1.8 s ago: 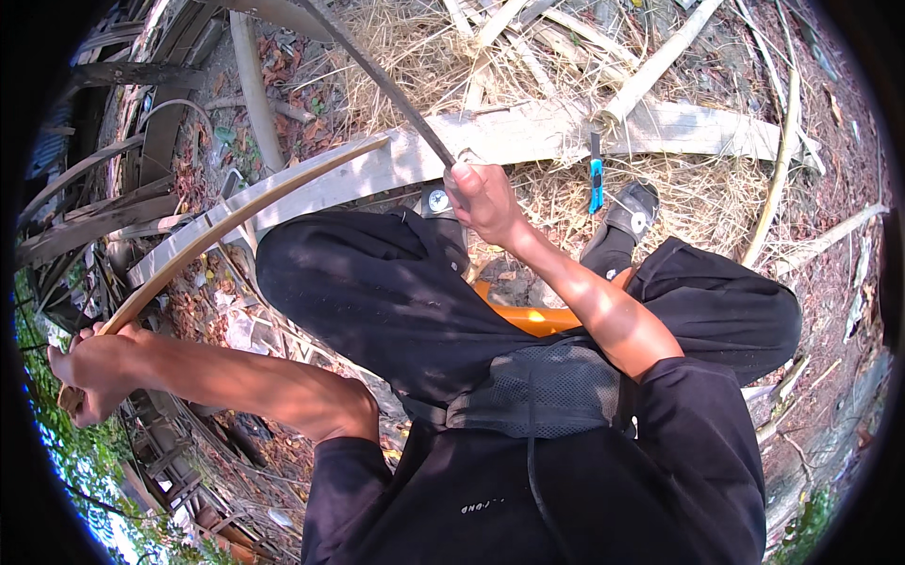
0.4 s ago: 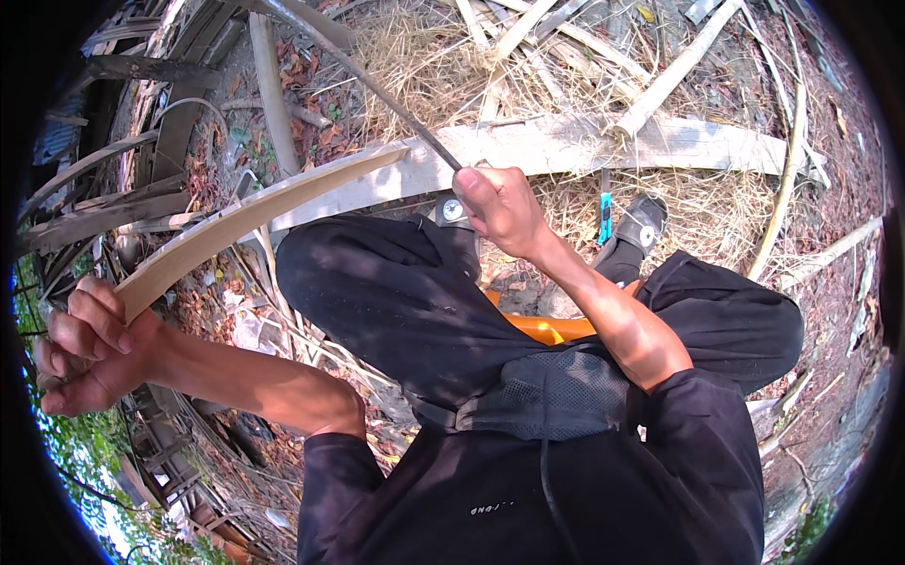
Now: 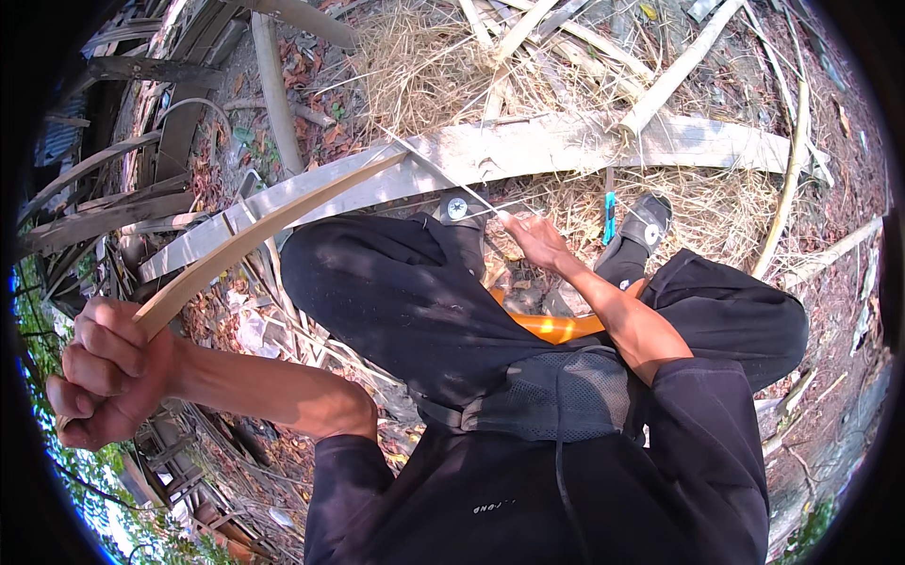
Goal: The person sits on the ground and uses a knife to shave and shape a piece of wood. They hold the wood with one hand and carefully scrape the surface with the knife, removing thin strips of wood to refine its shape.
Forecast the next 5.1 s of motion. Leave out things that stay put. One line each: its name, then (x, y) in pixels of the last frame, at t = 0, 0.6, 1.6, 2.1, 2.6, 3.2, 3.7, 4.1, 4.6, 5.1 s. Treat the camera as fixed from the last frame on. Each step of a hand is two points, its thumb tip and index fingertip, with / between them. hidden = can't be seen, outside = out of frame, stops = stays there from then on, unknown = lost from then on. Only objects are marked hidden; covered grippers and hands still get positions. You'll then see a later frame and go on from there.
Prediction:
long tapered bamboo strip: (254, 236) (260, 259) (226, 232) (274, 205) (200, 231) (152, 335) (184, 329) (234, 342) (223, 328) (255, 371)
machete with wooden handle: (452, 181) (451, 189) (706, 95) (700, 120) stops
blue utility knife: (609, 209) (609, 209) (609, 209) (609, 209) (606, 206) (620, 235) (484, 470) (328, 325) (476, 239) (400, 295)
left hand: (77, 436)/(99, 407) (103, 448)/(119, 429) (66, 409)/(60, 342) (42, 357)/(53, 295) unknown
right hand: (499, 225)/(517, 246) (499, 218)/(521, 244) (687, 139)/(695, 155) (657, 171)/(669, 168) (602, 223)/(617, 210) (625, 241)/(633, 225) (511, 344)/(528, 284) (387, 361)/(417, 341) (486, 273)/(507, 259) (449, 315)/(478, 308)

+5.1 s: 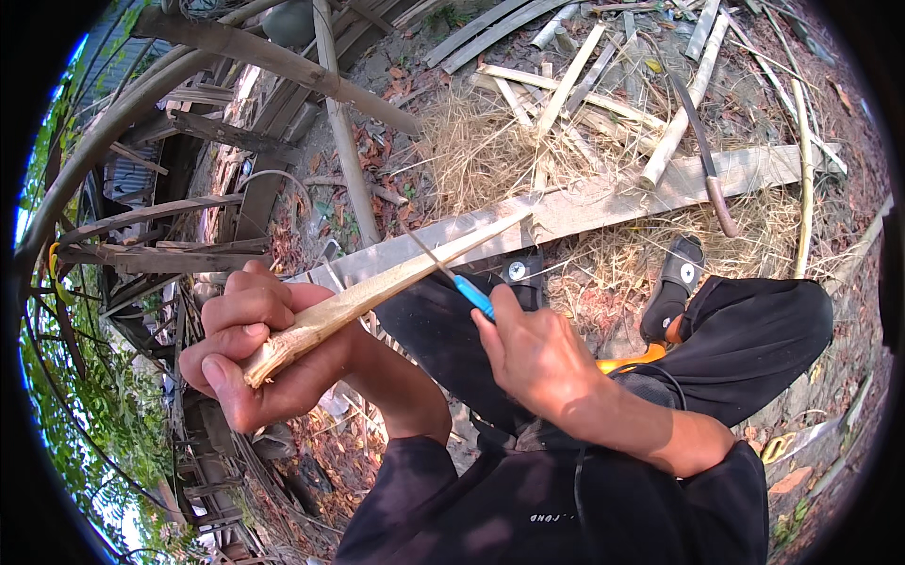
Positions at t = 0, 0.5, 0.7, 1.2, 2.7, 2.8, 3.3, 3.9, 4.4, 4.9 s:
long tapered bamboo strip: (382, 287) (385, 264) (377, 264) (374, 256) (375, 263) (378, 261) (384, 259) (380, 258) (375, 262) (381, 259)
blue utility knife: (465, 287) (457, 264) (482, 263) (461, 261) (544, 235) (526, 234) (521, 232) (523, 226) (538, 228) (510, 228)
left hand: (214, 383)/(241, 343) (184, 343)/(225, 322) (186, 337)/(225, 313) (171, 321)/(214, 310) (180, 325)/(217, 324) (183, 321)/(217, 322) (166, 337)/(194, 302) (158, 319)/(187, 317) (160, 344)/(184, 315) (169, 328)/(198, 305)
right hand: (502, 320)/(524, 315) (481, 294)/(501, 288) (513, 284)/(531, 279) (484, 295)/(501, 283) (545, 246)/(558, 247) (532, 247)/(544, 248) (528, 244)/(538, 243) (526, 244)/(535, 248) (538, 242)/(548, 241) (521, 241)/(530, 242)

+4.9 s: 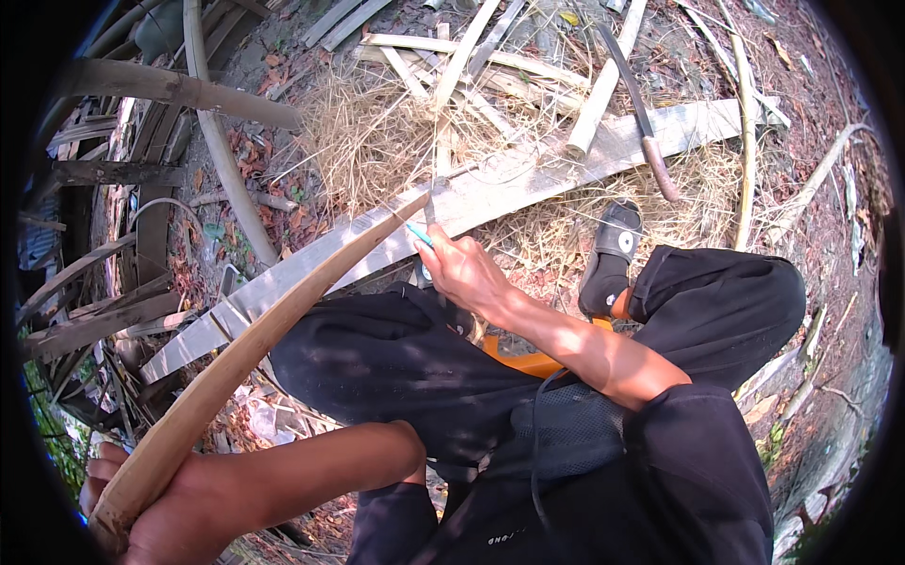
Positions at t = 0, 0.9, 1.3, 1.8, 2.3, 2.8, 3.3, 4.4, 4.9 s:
long tapered bamboo strip: (257, 336) (258, 334) (250, 342) (242, 378) (237, 361) (236, 361) (217, 405) (198, 445) (233, 390)
blue utility knife: (416, 232) (437, 213) (458, 204) (432, 224) (446, 222) (459, 211) (414, 211) (500, 253) (469, 248)
right hand: (432, 243)/(443, 241) (446, 228)/(461, 227) (464, 218)/(479, 212) (454, 240)/(458, 226) (453, 240)/(464, 222) (466, 223)/(475, 218) (428, 239)/(440, 224) (494, 271)/(501, 263) (470, 263)/(486, 258)

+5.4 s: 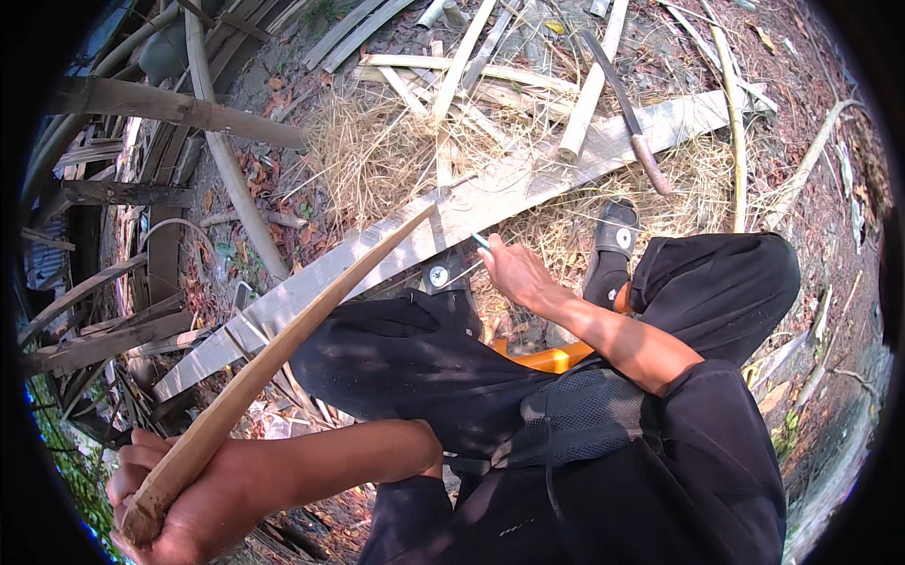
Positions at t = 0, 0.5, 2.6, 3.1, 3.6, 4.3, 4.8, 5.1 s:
long tapered bamboo strip: (276, 353) (278, 347) (208, 402) (226, 414) (244, 390) (249, 391) (250, 379) (251, 387)
blue utility knife: (479, 240) (428, 246) (331, 353) (362, 319) (397, 272) (399, 276) (412, 248) (412, 235)
right hand: (481, 248)/(494, 247) (444, 256)/(455, 253) (378, 398)/(384, 375) (401, 339)/(417, 320) (414, 292)/(429, 277) (427, 287)/(442, 276) (438, 271)/(452, 263) (436, 253)/(449, 247)

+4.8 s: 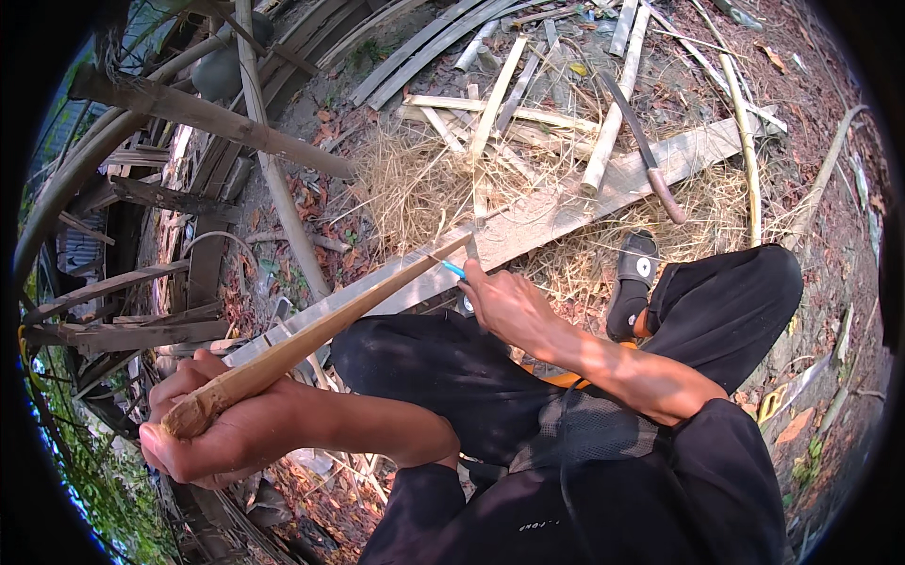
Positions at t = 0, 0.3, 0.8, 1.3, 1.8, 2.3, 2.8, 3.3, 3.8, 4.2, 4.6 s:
long tapered bamboo strip: (314, 335) (315, 339) (322, 333) (320, 327) (320, 324) (314, 325) (326, 329) (316, 331) (300, 316) (278, 288) (277, 296)
blue utility knife: (451, 267) (452, 258) (493, 250) (490, 252) (490, 244) (471, 270) (478, 266) (458, 261) (505, 261) (505, 281) (459, 257)
left hand: (152, 435)/(178, 387) (150, 436)/(182, 396) (146, 443)/(188, 418) (145, 433)/(176, 392) (147, 424)/(175, 391) (145, 433)/(174, 393) (152, 435)/(178, 388) (146, 430)/(173, 390) (128, 359)/(168, 352) (115, 312)/(137, 283) (119, 336)/(138, 294)
right hand: (473, 288)/(485, 283) (472, 274)/(483, 270) (493, 264)/(501, 257) (490, 260)/(498, 257) (494, 258)/(505, 251) (473, 279)/(487, 274) (481, 278)/(491, 275) (462, 274)/(473, 266) (505, 277)/(518, 272) (504, 283)/(514, 281) (463, 268)/(473, 262)

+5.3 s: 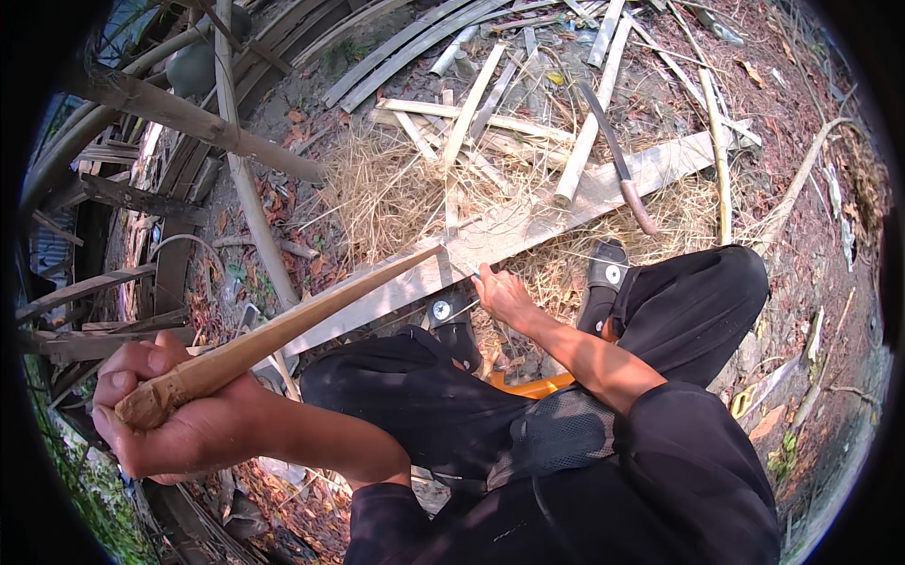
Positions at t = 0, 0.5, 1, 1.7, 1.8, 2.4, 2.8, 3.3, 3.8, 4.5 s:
blue utility knife: (472, 275) (447, 261) (466, 257) (450, 272) (427, 262) (428, 273) (429, 268) (449, 251) (455, 262) (462, 266)
left hand: (101, 398)/(117, 352) (106, 416)/(116, 373) (106, 412)/(117, 383) (107, 419)/(121, 393) (110, 420)/(125, 394) (104, 423)/(118, 393) (96, 420)/(121, 383) (109, 422)/(119, 377) (112, 435)/(120, 389) (113, 424)/(125, 387)
right hand: (471, 274)/(482, 269) (450, 274)/(460, 269) (465, 265)/(476, 261) (447, 279)/(460, 277) (439, 276)/(452, 275) (432, 285)/(443, 282) (438, 278)/(446, 270) (450, 270)/(459, 259) (455, 269)/(465, 262) (462, 272)/(474, 273)

